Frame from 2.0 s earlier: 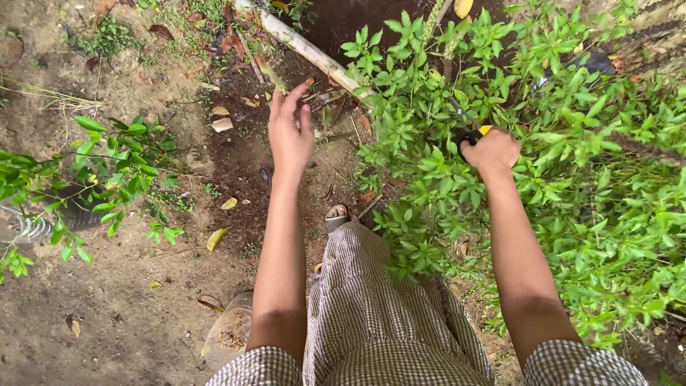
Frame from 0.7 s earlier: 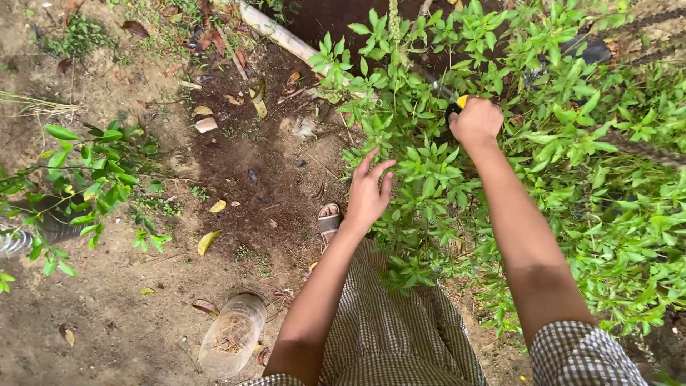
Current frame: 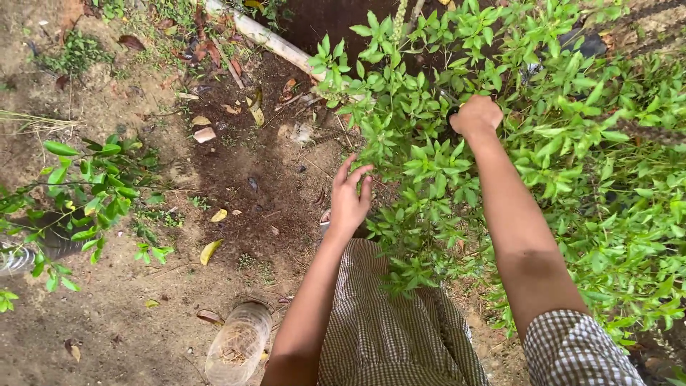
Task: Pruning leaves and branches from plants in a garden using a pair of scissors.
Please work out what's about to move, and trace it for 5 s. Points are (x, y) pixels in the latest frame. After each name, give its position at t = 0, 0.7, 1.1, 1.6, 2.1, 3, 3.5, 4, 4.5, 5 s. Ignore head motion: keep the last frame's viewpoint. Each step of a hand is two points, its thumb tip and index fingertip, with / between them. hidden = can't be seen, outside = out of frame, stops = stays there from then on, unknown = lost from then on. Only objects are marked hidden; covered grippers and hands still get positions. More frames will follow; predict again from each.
scissors with yellow and black handles: (452, 106) (443, 146) (450, 118) (434, 114) (425, 120) (614, 204) (633, 166) (645, 167) (669, 174) (528, 173)
long dried flower spike: hidden hidden hidden hidden hidden hidden hidden (507, 79) (569, 129) (263, 134)
left hand: (369, 179)/(369, 165) (370, 182)/(373, 167) (366, 184)/(369, 171) (363, 184)/(366, 171) (359, 183)/(363, 169) (593, 154)/(607, 144) (590, 114)/(599, 87) (552, 135)/(522, 122) (573, 146)/(572, 125) (267, 127)/(257, 125)
right hand: (451, 119)/(474, 112) (439, 127)/(440, 142) (456, 106)/(442, 120) (461, 103)/(415, 118) (438, 113)/(414, 125) (603, 230)/(617, 212) (617, 186)/(641, 177) (636, 185)/(657, 174) (651, 198)/(656, 195) (518, 200)/(526, 193)

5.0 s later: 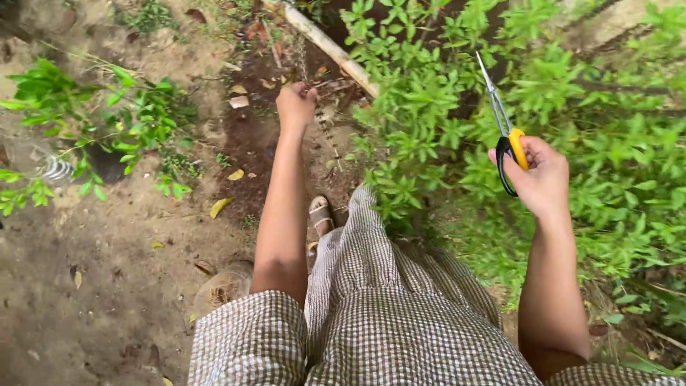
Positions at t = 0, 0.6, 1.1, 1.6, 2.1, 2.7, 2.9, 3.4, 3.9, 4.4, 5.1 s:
scissors with yellow and black handles: (505, 131) (476, 146) (380, 198) (377, 184) (378, 185) (383, 191) (376, 179) (359, 114) (572, 108) (677, 180) (477, 181)
short dark plant sprig: hidden hidden hidden (374, 158) (371, 155) (353, 157) (315, 123) hidden hidden hidden hidden
left hand: (315, 91)/(308, 90) (348, 99)/(344, 84) (373, 168)/(381, 158) (374, 165)/(374, 140) (370, 152)/(370, 148) (357, 155)/(357, 151) (320, 119)/(317, 112) (291, 67)/(287, 49) (407, 137)/(413, 122) (428, 127)/(429, 114) (425, 168)/(414, 154)
right hand: (496, 153)/(504, 149) (464, 162)/(472, 164) (382, 191)/(375, 205) (382, 174)/(368, 192) (383, 177)/(368, 195) (382, 185)/(378, 199) (375, 174)/(373, 186) (356, 118)/(357, 135) (547, 117)/(554, 119) (651, 202)/(659, 197) (481, 200)/(500, 184)

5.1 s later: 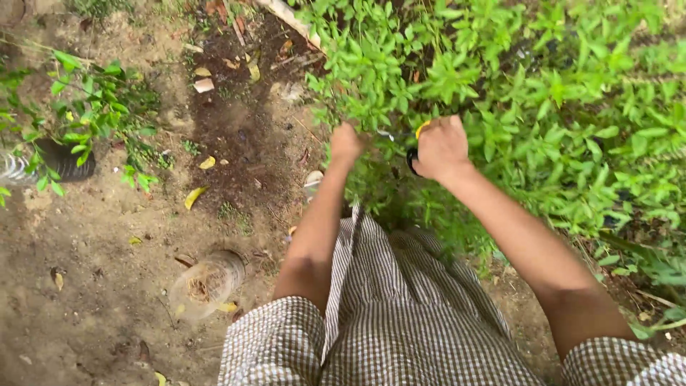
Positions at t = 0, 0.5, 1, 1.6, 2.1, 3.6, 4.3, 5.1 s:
scissors with yellow and black handles: (409, 144) (400, 136) (413, 126) (590, 132) (577, 170) (449, 130) (447, 131) (506, 117)
dark dried flower spike: hidden hidden hidden hidden hidden (393, 94) (302, 98) hidden
left hand: (368, 136)/(357, 123) (362, 122)/(364, 123) (344, 108)/(348, 105) (409, 62)/(397, 21) (457, 172)/(456, 165) (380, 74)/(377, 72) (294, 90)/(290, 91) (415, 74)/(406, 55)
right hand: (415, 162)/(432, 144) (408, 138)/(413, 127) (419, 140)/(434, 131) (570, 153)/(587, 148) (560, 194)/(581, 188) (453, 145)/(472, 139) (449, 150)/(465, 130) (493, 145)/(524, 118)

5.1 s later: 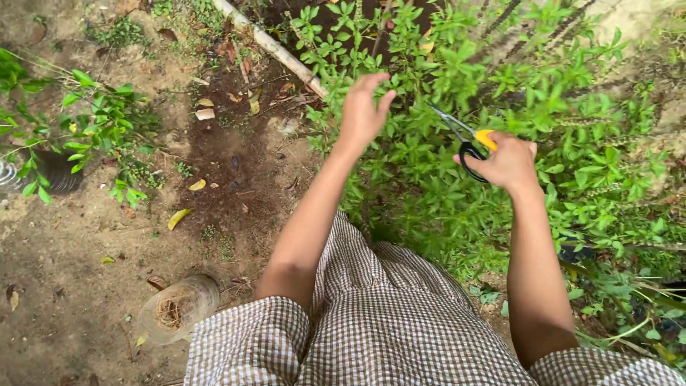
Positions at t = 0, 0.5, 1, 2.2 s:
scissors with yellow and black handles: (469, 139) (524, 138) (501, 140) (476, 145)
brown dried flower spike: hidden hidden (439, 60) (414, 78)
left hand: (394, 93)/(388, 76) (475, 109)/(472, 98) (464, 102)/(465, 103) (450, 98)/(456, 92)
right hand: (458, 162)/(485, 142) (514, 155)/(541, 151) (494, 150)/(517, 143) (483, 148)/(484, 146)

